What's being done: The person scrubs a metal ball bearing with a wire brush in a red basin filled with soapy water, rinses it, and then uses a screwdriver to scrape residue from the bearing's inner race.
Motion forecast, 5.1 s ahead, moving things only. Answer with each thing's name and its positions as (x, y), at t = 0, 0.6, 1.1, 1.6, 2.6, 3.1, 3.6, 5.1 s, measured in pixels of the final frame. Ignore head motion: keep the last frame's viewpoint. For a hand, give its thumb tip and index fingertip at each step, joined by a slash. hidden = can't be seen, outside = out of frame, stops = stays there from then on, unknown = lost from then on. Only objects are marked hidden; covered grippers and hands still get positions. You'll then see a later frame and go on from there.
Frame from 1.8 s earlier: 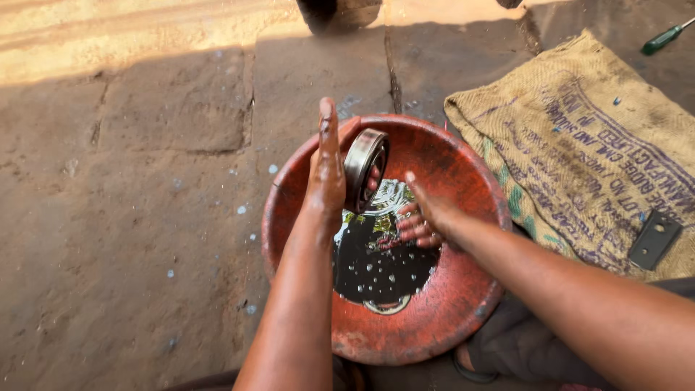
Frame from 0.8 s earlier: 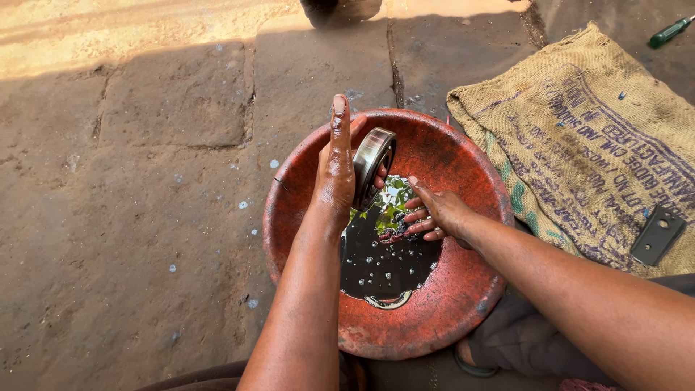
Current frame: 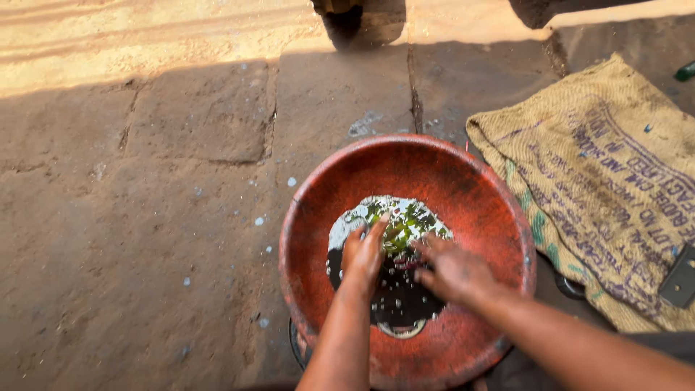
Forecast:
steel ball bearing: (384, 230) (377, 255) (375, 234) (384, 233) (368, 218) (367, 226) (394, 228) (384, 234)
dark wet scrubbing rag: (406, 261) (410, 268) (426, 229) (355, 224) hidden hidden hidden hidden
left hand: (385, 218)/(367, 226) (354, 214)/(375, 232) (330, 209)/(359, 231) (327, 199)/(363, 199) (325, 191)/(364, 205) (356, 167)/(371, 199) (384, 166)/(408, 206) (363, 181)/(378, 198)
right hand: (420, 279)/(414, 243) (424, 293)/(419, 274) (422, 184)/(413, 203) (312, 185)/(328, 203) (350, 173)/(369, 213) (392, 259)/(402, 225) (382, 251)/(410, 189) (434, 313)/(415, 284)

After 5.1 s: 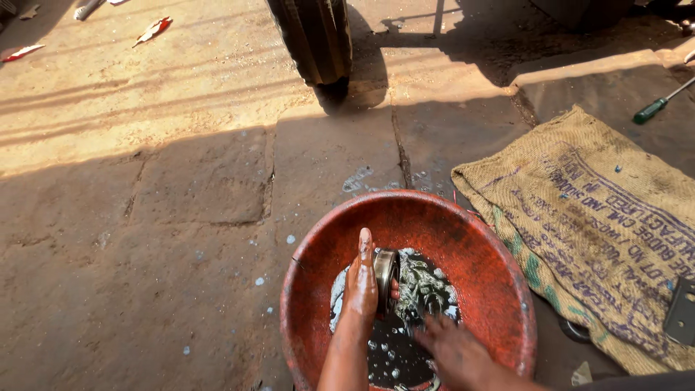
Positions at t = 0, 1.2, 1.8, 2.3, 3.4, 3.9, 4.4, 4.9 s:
steel ball bearing: (387, 282) (397, 290) (388, 291) (392, 281) (388, 303) (390, 306) (383, 291) (376, 276)
dark wet scrubbing rag: hidden (445, 296) (430, 298) (417, 299) (376, 271) (381, 288) (383, 289) hidden
left hand: (363, 234)/(377, 247) (387, 264)/(379, 257) (371, 234)/(395, 248) (366, 236)/(384, 243) (350, 254)/(394, 266) (349, 249)/(385, 252) (347, 245)/(390, 272) (333, 239)/(364, 242)
right hand: (444, 362)/(422, 331) (433, 283)/(433, 287) (391, 340)/(381, 265) (419, 328)/(418, 296) (347, 249)/(363, 268) (350, 253)/(372, 284) (361, 247)/(381, 284) (409, 260)/(410, 265)

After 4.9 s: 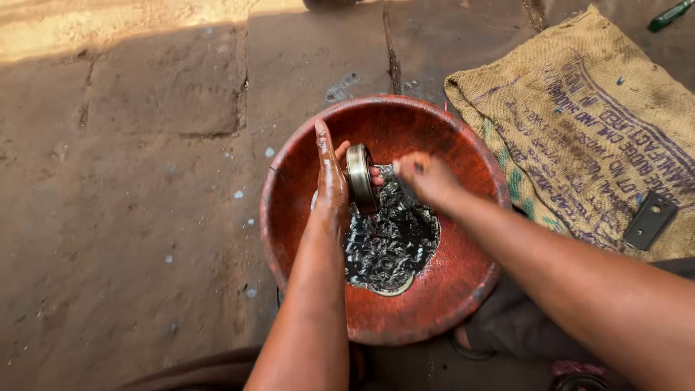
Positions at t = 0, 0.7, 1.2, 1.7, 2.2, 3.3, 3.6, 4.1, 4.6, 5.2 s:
steel ball bearing: (362, 179) (358, 179) (360, 180) (369, 206) hidden hidden (369, 199) (369, 189) (381, 198) (373, 182)
dark wet scrubbing rag: hidden hidden (412, 172) (362, 157) (364, 168) (368, 164) (369, 163) hidden hidden hidden
left hand: (316, 136)/(350, 146) (314, 128)/(344, 141) (323, 132)/(347, 147) (334, 147)/(353, 168) (359, 151)/(363, 159) (328, 144)/(352, 174) (330, 134)/(353, 152) (347, 123)/(380, 166) (362, 134)/(394, 170) (339, 127)/(357, 143)
right hand: (397, 166)/(397, 172) (418, 250)/(396, 227) (394, 134)/(397, 158) (318, 129)/(347, 167) (329, 119)/(361, 162) (332, 121)/(355, 163) (359, 121)/(363, 162) (373, 246)/(381, 157) (419, 186)/(425, 205) (450, 244)/(422, 226)

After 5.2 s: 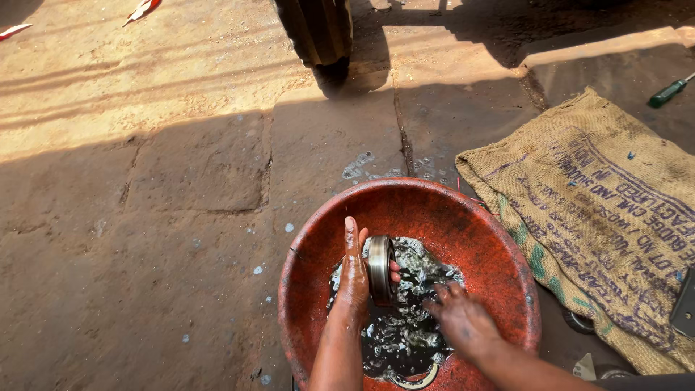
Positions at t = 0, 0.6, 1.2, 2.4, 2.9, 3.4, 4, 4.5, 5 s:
steel ball bearing: (381, 270) (376, 281) (381, 302) (379, 274) (379, 276) (393, 276) (389, 294) (380, 300) (378, 294)
dark wet scrubbing rag: hidden (416, 280) (366, 290) hidden (442, 318) (442, 318) hidden hidden (422, 305)
left hand: (347, 224)/(364, 230) (337, 235)/(359, 244) (329, 240)/(378, 254) (334, 228)/(360, 236) (337, 226)/(365, 238) (371, 248)/(384, 256) (363, 290)/(370, 292) (356, 291)/(348, 291) (366, 297)/(346, 303)
right hand: (463, 330)/(433, 308) (395, 245)/(392, 263) (329, 264)/(360, 291) (390, 214)/(391, 236) (419, 266)/(421, 259) (415, 255)/(408, 266) (409, 278)/(411, 275) (401, 287)/(398, 275) (427, 313)/(420, 292)

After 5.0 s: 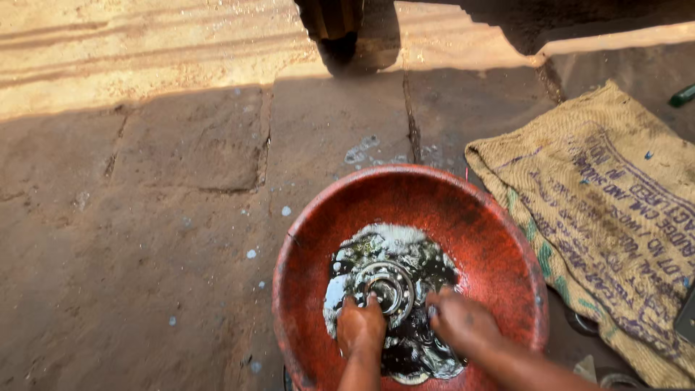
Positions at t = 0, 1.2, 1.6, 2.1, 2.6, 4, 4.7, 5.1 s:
dark wet scrubbing rag: (433, 312) hidden (399, 261) (412, 274) hidden (390, 268) (399, 278) (404, 283)
left hand: (371, 296)/(348, 299) (379, 277)/(358, 282) (378, 292)/(349, 285) (378, 291)/(352, 280) (393, 315)/(390, 298) (364, 263)/(379, 296) (355, 269)/(361, 274) (363, 267)/(369, 274)
right hand: (435, 318)/(429, 295) (432, 313)/(421, 284) (403, 263)/(402, 249) (423, 287)/(420, 276) (432, 294)/(425, 270) (393, 271)/(390, 265) (430, 303)/(420, 279) (402, 278)/(399, 273)

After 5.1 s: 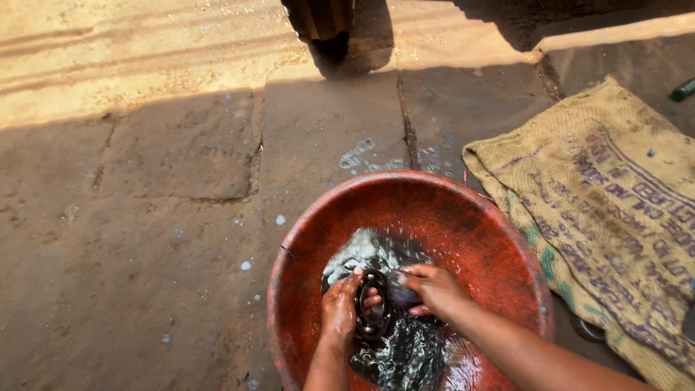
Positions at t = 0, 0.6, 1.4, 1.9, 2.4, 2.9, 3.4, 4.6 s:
steel ball bearing: (374, 304) (381, 317) (365, 256) (372, 268) (395, 296) (373, 281) (379, 283) (390, 305)
dark wet scrubbing rag: (403, 289) (390, 304) hidden hidden hidden (418, 315) (405, 286) (431, 311)
left hand: (360, 274)/(367, 281) (371, 281)/(378, 297) (364, 255)/(352, 245) (368, 266)/(348, 254) (379, 283)/(376, 278) (345, 266)/(350, 270) (353, 270)/(363, 272) (362, 290)/(345, 305)
right hand: (401, 283)/(397, 277) (382, 305)/(383, 292) (418, 311)/(404, 283) (424, 337)/(413, 307) (430, 328)/(429, 313) (421, 322)/(415, 307) (416, 303)/(401, 293) (433, 321)/(427, 294)

